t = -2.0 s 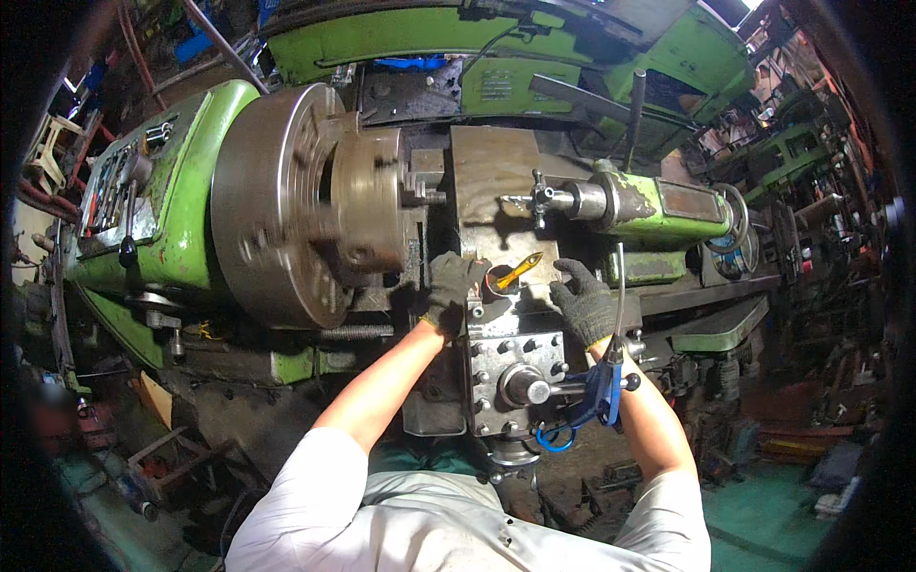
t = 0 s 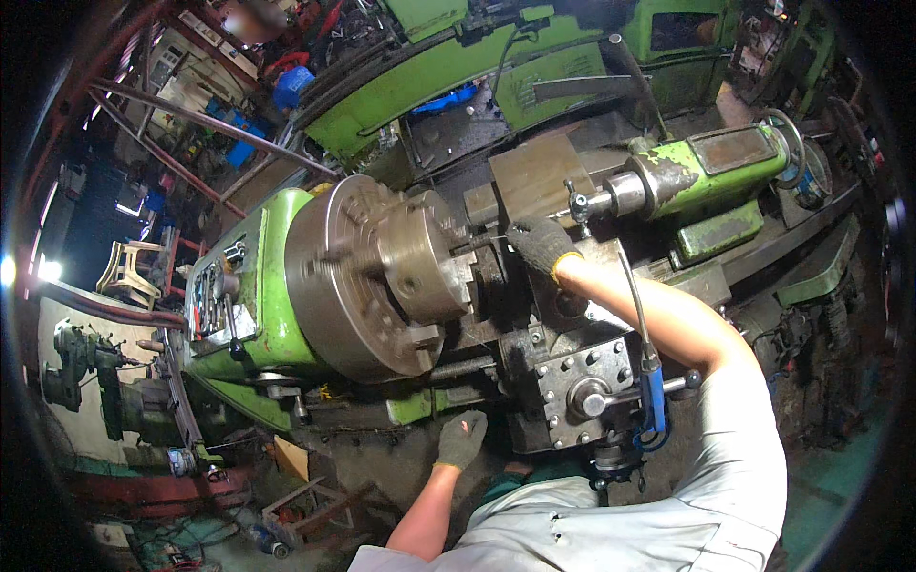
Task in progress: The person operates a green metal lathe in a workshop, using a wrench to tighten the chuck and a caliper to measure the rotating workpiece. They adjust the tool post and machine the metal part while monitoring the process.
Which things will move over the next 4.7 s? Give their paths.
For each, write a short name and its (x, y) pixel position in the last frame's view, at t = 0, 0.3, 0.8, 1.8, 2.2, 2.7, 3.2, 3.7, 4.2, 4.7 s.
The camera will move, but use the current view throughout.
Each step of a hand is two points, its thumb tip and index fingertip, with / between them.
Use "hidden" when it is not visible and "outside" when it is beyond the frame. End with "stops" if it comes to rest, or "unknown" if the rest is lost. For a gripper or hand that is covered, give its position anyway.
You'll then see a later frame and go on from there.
small red oil cup: (571, 303) (571, 303) (571, 303) (578, 300) (574, 299) (551, 274) (548, 268) (554, 253) (551, 243) (549, 236)
yellow-handled brush: hidden hidden hidden (585, 288) (575, 291) (575, 269) (574, 253) (578, 237) (573, 232) (572, 227)
thin metal wire pick: (495, 236) (481, 242) (489, 243) hidden hidden hidden hidden (580, 256) (580, 222) (566, 226)
left hand: (483, 421)/(481, 417) (487, 421)/(486, 417) (496, 389)/(494, 382) (566, 301)/(578, 286) (570, 314)/(567, 284) (563, 288)/(548, 259) (565, 287)/(540, 247) (578, 268)/(556, 234) (572, 262)/(545, 226) (572, 253)/(538, 216)
right hand: (508, 232)/(511, 229) (497, 239)/(499, 234) (506, 240)/(508, 233) (608, 281)/(605, 274) (597, 304)/(588, 285) (605, 289)/(600, 278) (588, 279)/(590, 267) (597, 267)/(593, 254) (599, 230)/(598, 214) (588, 249)/(581, 230)

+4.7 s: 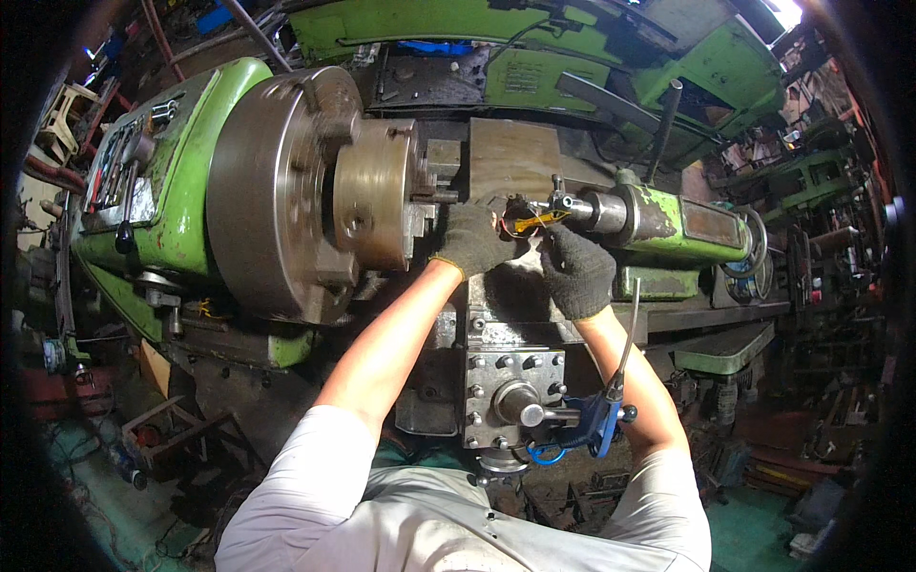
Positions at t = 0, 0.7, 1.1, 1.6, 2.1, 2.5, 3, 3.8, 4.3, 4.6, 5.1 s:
thin metal wire pick: (538, 219) (539, 224) (543, 225) hidden hidden hidden (548, 219) (534, 220) (541, 209) (535, 201) hidden
left hand: (526, 246)/(506, 196) (532, 249)/(507, 203) (528, 246)/(509, 200) (521, 254)/(514, 218) (519, 250)/(510, 214) (514, 256)/(505, 217) (527, 245)/(513, 199) (525, 248)/(510, 203) (524, 238)/(514, 198) (507, 221)/(509, 194) (510, 233)/(509, 209)
right hand: (550, 251)/(552, 229) (545, 258)/(552, 253) (553, 258)/(560, 248) (546, 263)/(552, 255) (546, 270)/(544, 256) (534, 275)/(538, 262) (557, 243)/(563, 229) (547, 256)/(551, 240) (560, 221)/(565, 211) (548, 219)/(554, 209) (562, 231)/(566, 220)

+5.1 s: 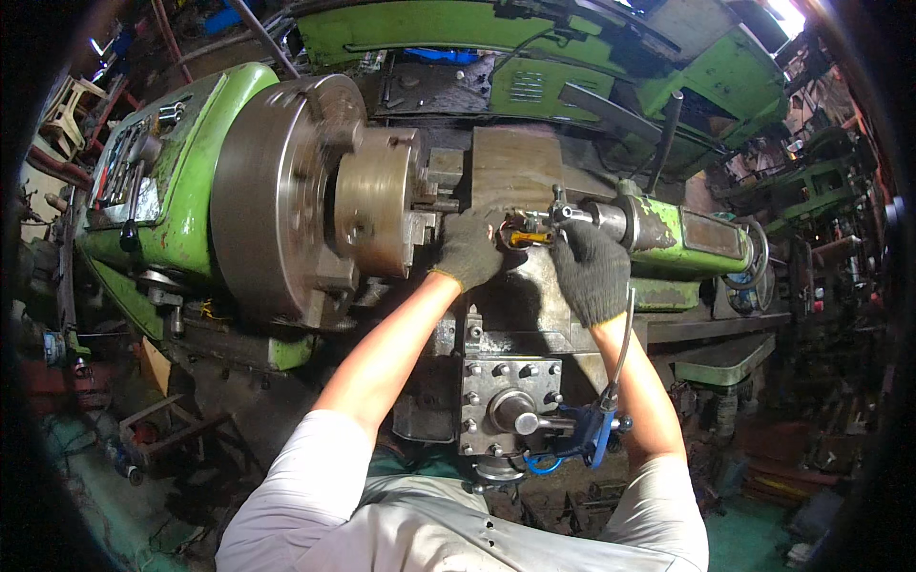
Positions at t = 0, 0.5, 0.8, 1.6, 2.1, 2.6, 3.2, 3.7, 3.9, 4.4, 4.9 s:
small red oil cup: (514, 235) (506, 291) (504, 299) stops
yellow-handled brush: (530, 237) (521, 291) stops
left hand: (508, 242)/(507, 218) (511, 313)/(499, 281) (492, 306)/(482, 279) (451, 352)/(425, 330) (409, 346)/(385, 318) (447, 344)/(422, 309) (455, 345)/(424, 328) (457, 373)/(423, 354) (444, 373)/(411, 357) (478, 389)/(434, 361) (472, 398)/(448, 375)
right hand: (559, 239)/(562, 229) (531, 301)/(529, 263) (540, 315)/(549, 266) (717, 268)/(732, 245) (747, 221)/(746, 215) (764, 299)/(765, 291) (737, 279)/(751, 271) (749, 254)/(764, 249) (743, 247)/(760, 239) (754, 240)/(746, 230) (764, 230)/(743, 235)

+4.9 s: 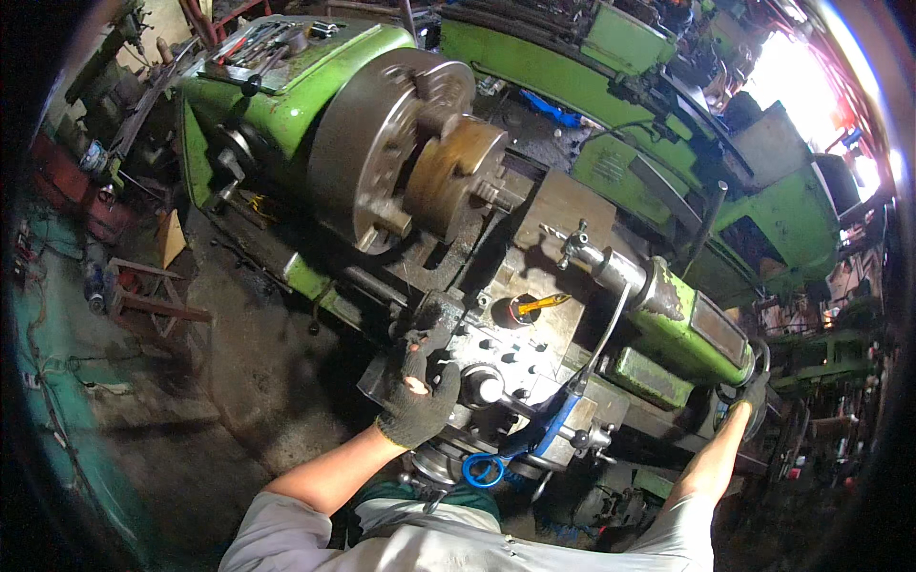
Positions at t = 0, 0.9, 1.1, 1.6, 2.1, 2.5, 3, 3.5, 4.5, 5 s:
left hand: (453, 368)/(443, 337) (454, 370)/(445, 338) (454, 371)/(445, 342) (452, 371)/(443, 340) (453, 372)/(445, 345) (453, 374)/(449, 350) (445, 370)/(441, 347) (364, 362)/(355, 341) (343, 482)/(343, 476) (335, 428)/(332, 423)
right hand: (770, 366)/(749, 366) (765, 355)/(749, 354) (767, 359)/(751, 370) (765, 352)/(751, 351) (759, 342)/(747, 347) (757, 345)/(746, 345) (752, 345)/(747, 342) (700, 356)/(708, 353) (98, 452)/(80, 417) (152, 416)/(149, 361)

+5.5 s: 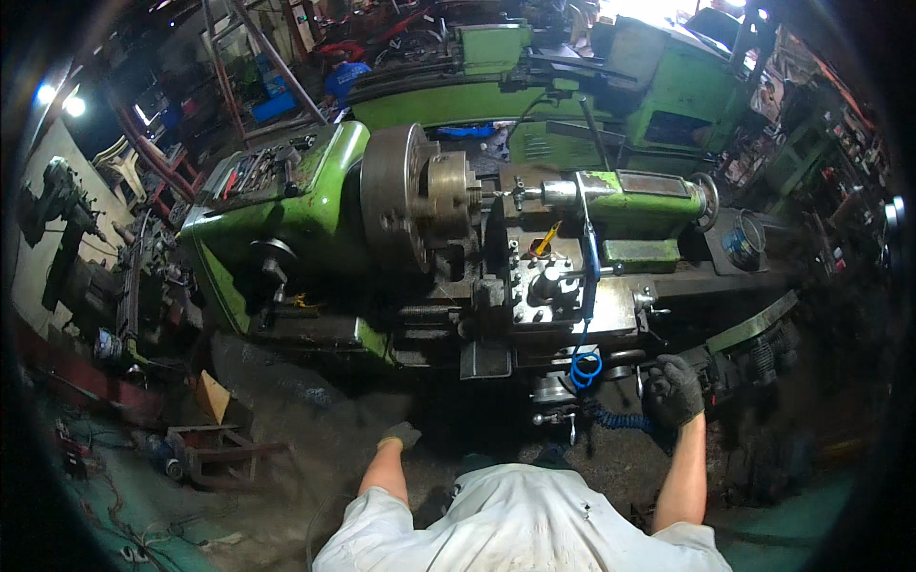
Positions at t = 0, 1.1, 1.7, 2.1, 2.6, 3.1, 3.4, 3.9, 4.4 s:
left hand: (419, 433)/(410, 428) (465, 436)/(459, 438) (460, 428)/(458, 431) (466, 436)/(462, 439) (465, 440)/(461, 442) (471, 434)/(466, 433) (443, 434)/(437, 425) (394, 366)/(399, 369) (403, 378)/(403, 371)
right hand: (659, 371)/(657, 367) (612, 434)/(616, 437) (613, 438)/(613, 440) (606, 442)/(608, 441) (609, 437)/(611, 439) (613, 441)/(616, 439) (612, 440)/(616, 440) (617, 446)/(623, 443) (594, 439)/(601, 436)

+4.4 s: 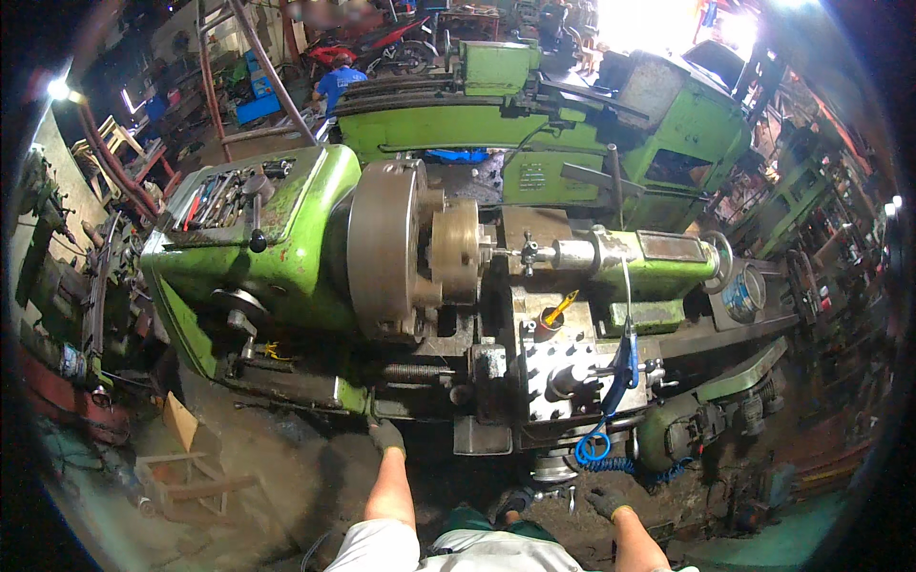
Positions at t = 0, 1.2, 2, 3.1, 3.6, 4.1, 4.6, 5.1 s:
blue air blow gun: (624, 369) (601, 436) (562, 284) (551, 288) (551, 289) (553, 291) (553, 272) (556, 284)
thin control lever with ball knob: (372, 412) (386, 428) stops
left hand: (385, 430)/(385, 421) (453, 376)/(468, 374) (612, 376)/(593, 372) (617, 375)/(597, 367) (616, 373)/(597, 367) (611, 373)/(599, 356) stops
right hand: (586, 498)/(592, 493) (584, 455)/(582, 420) (561, 298)/(560, 270) (554, 301)/(555, 277) (550, 301)/(556, 281) (556, 309)/(561, 287) (541, 284)/(544, 269) (552, 298)/(552, 269)

